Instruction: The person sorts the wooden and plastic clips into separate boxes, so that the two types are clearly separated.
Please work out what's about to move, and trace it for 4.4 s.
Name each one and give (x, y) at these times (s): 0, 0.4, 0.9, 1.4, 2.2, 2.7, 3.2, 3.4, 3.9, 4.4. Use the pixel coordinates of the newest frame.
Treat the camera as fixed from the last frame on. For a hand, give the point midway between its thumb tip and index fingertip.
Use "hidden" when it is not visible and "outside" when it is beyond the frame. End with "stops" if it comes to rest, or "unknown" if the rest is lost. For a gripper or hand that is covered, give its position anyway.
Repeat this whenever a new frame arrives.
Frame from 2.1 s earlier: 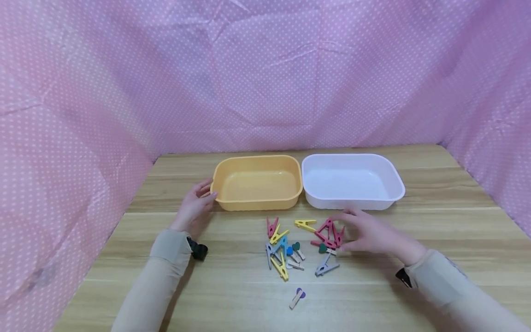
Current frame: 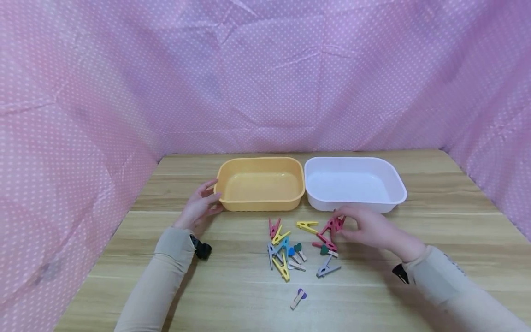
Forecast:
red plastic clothespin: (338, 224) (326, 213) (299, 189) (279, 168) (271, 171) (271, 181) (276, 190) stops
right hand: (334, 229) (322, 218) (293, 194) (273, 173) (266, 177) (266, 185) (268, 180) (270, 179) (282, 184) (297, 196)

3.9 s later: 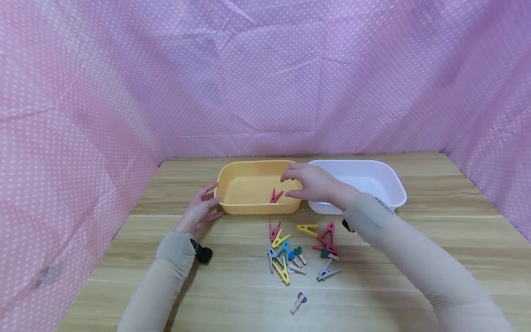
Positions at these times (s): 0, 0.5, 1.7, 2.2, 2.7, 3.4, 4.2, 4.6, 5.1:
red plastic clothespin: (329, 231) (329, 231) (329, 231) (329, 231) (330, 232) (329, 232) (328, 227) (322, 213) (305, 195)
right hand: (282, 191) (298, 203) (326, 228) (327, 240) (327, 242) (327, 241) (325, 237) (319, 223) (301, 204)

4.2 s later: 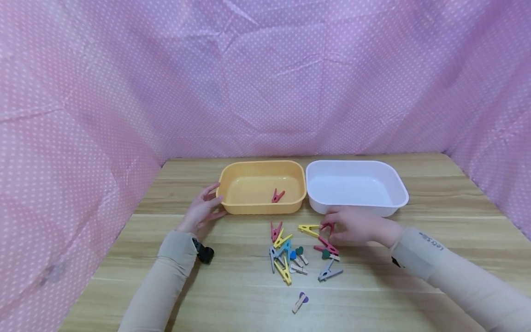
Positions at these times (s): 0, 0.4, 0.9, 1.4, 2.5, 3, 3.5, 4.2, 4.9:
red plastic clothespin: (328, 227) (323, 214) (305, 196) (291, 181) (283, 183) (296, 198) stops
right hand: (325, 236) (320, 223) (301, 204) (285, 189) (281, 189) (279, 187) (280, 189) (286, 196) (289, 205)

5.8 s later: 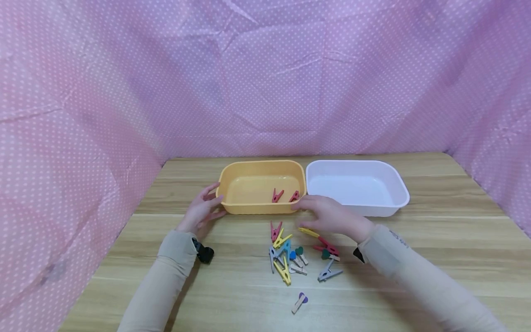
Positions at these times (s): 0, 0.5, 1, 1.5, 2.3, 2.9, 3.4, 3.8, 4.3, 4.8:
yellow plastic clothespin: (309, 231) (309, 231) (309, 231) (307, 229) (305, 230) (303, 230) (302, 228) (300, 226) (297, 224) (291, 215)
right hand: (292, 220) (296, 227) (297, 232) (298, 235) (299, 238) (296, 236) (295, 233) (293, 232) (289, 230) (285, 218)

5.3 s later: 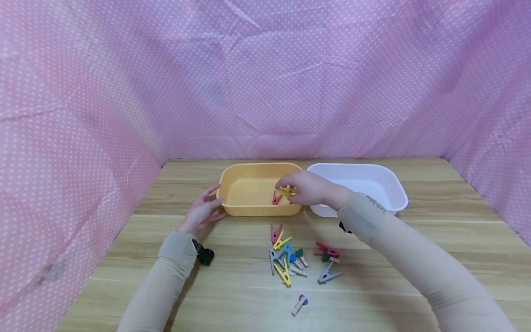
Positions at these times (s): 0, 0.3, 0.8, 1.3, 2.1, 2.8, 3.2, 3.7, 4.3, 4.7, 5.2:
yellow plastic clothespin: (286, 192) (284, 183) (285, 170) (272, 170) (261, 188) (258, 203) stops
right hand: (280, 196) (278, 186) (279, 173) (265, 174) (256, 187) (257, 185) (262, 188) (273, 198) (287, 214) (298, 220) (313, 229)

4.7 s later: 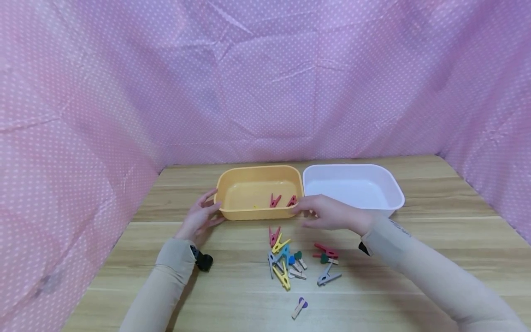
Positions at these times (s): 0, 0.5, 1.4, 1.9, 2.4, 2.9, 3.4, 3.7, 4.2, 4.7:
red plastic clothespin: (327, 252) (327, 252) (327, 252) (327, 252) (326, 251) (324, 249) (324, 246) (323, 245) (320, 241) (315, 239)
right hand: (294, 223) (310, 232) (316, 256) (315, 259) (316, 261) (316, 260) (316, 257) (317, 255) (314, 250) (308, 247)

